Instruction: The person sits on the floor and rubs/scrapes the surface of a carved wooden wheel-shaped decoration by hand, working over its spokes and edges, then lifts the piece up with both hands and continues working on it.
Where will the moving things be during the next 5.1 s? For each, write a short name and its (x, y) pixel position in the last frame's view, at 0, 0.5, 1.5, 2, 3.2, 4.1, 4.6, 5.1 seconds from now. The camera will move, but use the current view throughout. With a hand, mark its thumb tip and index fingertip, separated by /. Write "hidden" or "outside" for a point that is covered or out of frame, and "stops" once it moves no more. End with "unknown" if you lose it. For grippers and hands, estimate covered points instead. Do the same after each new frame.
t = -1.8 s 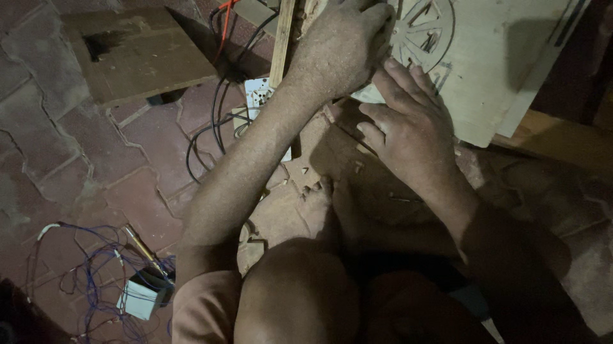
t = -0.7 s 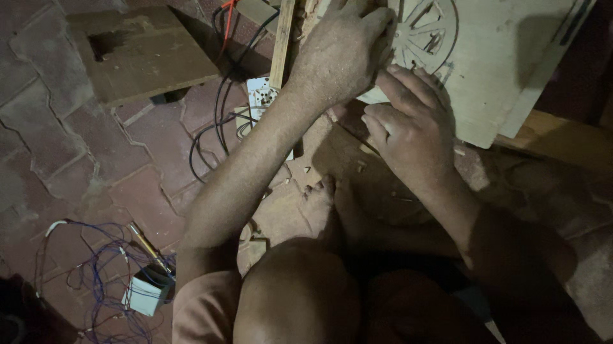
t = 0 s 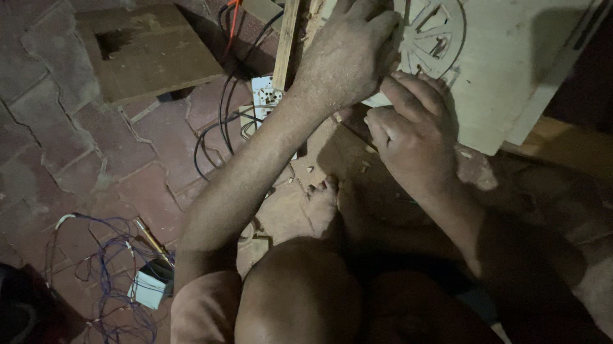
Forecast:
carved wooden spoked wheel: (409, 34) (405, 34) (396, 46) (400, 46) (400, 46) (397, 50) (397, 55) (404, 59)
left hand: (393, 43)/(393, 16) (389, 53)/(389, 25) (373, 55)/(383, 15) (378, 65)/(376, 28) (385, 104)/(369, 44) (392, 114)/(366, 53) (394, 119)/(365, 60) (393, 120)/(369, 65)
right hand: (371, 111)/(385, 121) (372, 107)/(382, 119) (367, 114)/(372, 101) (389, 101)/(387, 100) (392, 98)/(399, 99) (396, 102)/(397, 90) (398, 103)/(400, 97) (398, 110)/(412, 104)

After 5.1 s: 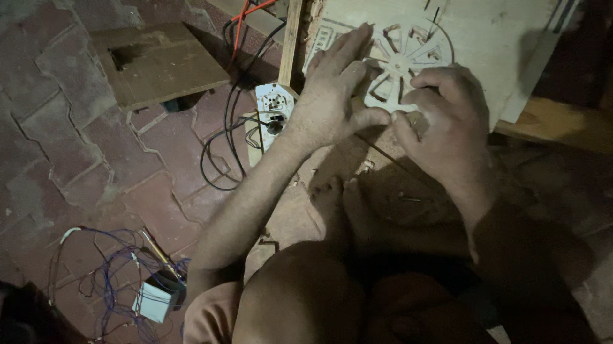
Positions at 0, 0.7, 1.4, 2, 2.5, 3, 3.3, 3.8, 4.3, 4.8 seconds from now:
carved wooden spoked wheel: (399, 65) (404, 71) (412, 75) (411, 80) (411, 84) (410, 87) (409, 87) (407, 84) (407, 83) (410, 80)
left hand: (392, 123)/(366, 72) (393, 123)/(377, 79) (405, 130)/(383, 83) (404, 143)/(381, 82) (397, 143)/(389, 80) (390, 147)/(384, 82) (392, 146)/(385, 83) (390, 145)/(385, 78) (390, 140)/(384, 75) (389, 140)/(387, 75)
right hand: (396, 113)/(409, 107) (413, 117)/(425, 114) (414, 124)/(428, 104) (410, 139)/(425, 105) (414, 142)/(429, 110) (410, 143)/(427, 111) stops

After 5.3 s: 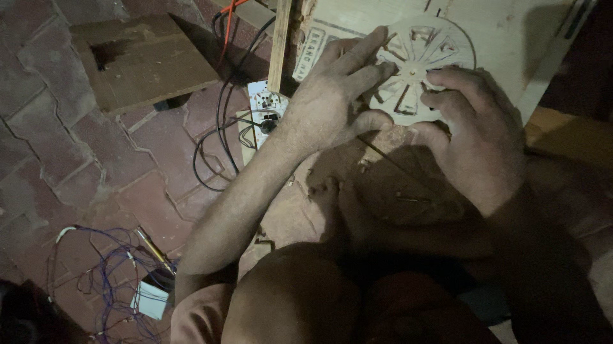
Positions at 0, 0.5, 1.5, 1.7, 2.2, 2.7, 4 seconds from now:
carved wooden spoked wheel: (413, 72) (418, 68) (423, 63) (422, 63) (423, 60) (422, 61) (414, 76)
left hand: (388, 132)/(388, 64) (397, 130)/(387, 64) (400, 126)/(387, 60) (400, 127)/(388, 59) (404, 122)/(389, 55) (401, 124)/(387, 57) (388, 134)/(377, 71)
right hand: (413, 137)/(432, 104) (415, 129)/(434, 99) (421, 124)/(442, 97) (416, 121)/(438, 97) (421, 119)/(441, 97) (419, 120)/(438, 93) (412, 139)/(431, 110)

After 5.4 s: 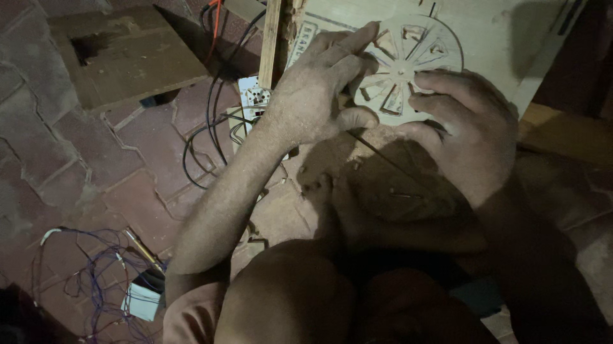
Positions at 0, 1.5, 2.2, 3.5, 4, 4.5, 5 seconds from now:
carved wooden spoked wheel: (402, 72) (408, 65) (411, 63) (414, 58) (414, 56) (414, 55) (405, 72)
left hand: (378, 128)/(366, 66) (383, 125)/(372, 56) (386, 124)/(376, 56) (392, 121)/(376, 56) (389, 122)/(376, 54) (394, 119)/(379, 52) (378, 133)/(368, 67)
right hand: (396, 130)/(413, 105) (404, 125)/(421, 100) (407, 122)/(426, 102) (415, 116)/(430, 99) (411, 115)/(427, 98) (415, 113)/(430, 96) (398, 130)/(415, 104)

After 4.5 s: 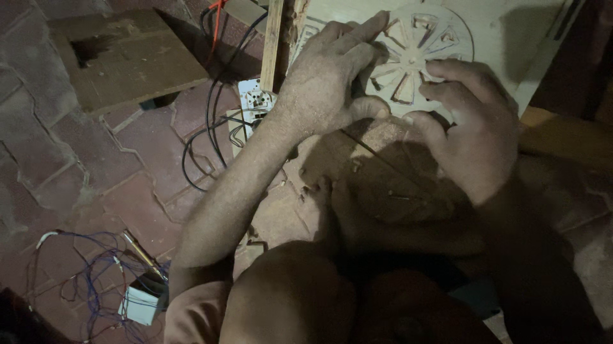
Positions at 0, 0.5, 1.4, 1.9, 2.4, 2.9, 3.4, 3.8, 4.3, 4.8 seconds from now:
carved wooden spoked wheel: (412, 59) (403, 76) (404, 75) (407, 73) (408, 70) (410, 68) (412, 64) (414, 62) stops
left hand: (392, 122)/(377, 56) (376, 136)/(366, 70) (373, 131)/(367, 72) (384, 134)/(370, 70) (387, 130)/(371, 62) (389, 127)/(375, 60) (389, 126)/(375, 59) (391, 124)/(376, 59) (390, 122)/(377, 56) (392, 121)/(377, 53)
right hand: (413, 116)/(428, 99) (396, 133)/(413, 107) (405, 139)/(420, 108) (404, 133)/(422, 108) (403, 125)/(422, 103) (407, 125)/(425, 103) (404, 122)/(426, 102) (411, 119)/(429, 101) (413, 115)/(429, 102) (411, 114)/(428, 98)

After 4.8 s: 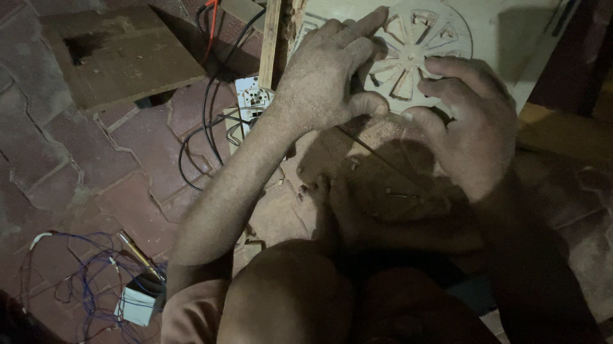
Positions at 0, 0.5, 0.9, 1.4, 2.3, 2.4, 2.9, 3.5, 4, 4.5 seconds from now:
carved wooden spoked wheel: (411, 55) (405, 71) (405, 74) (412, 72) (411, 72) (412, 71) (410, 68) (411, 66) stops
left hand: (390, 119)/(374, 51) (380, 125)/(369, 65) (378, 134)/(370, 67) (380, 129)/(379, 68) (381, 129)/(379, 66) (379, 131)/(376, 67) (389, 127)/(374, 59) (384, 124)/(373, 62) stops
right hand: (409, 112)/(425, 96) (404, 135)/(420, 104) (403, 133)/(416, 105) (408, 134)/(421, 103) (408, 135)/(425, 106) (401, 129)/(419, 103) (407, 128)/(423, 101) (399, 126)/(420, 102) stops

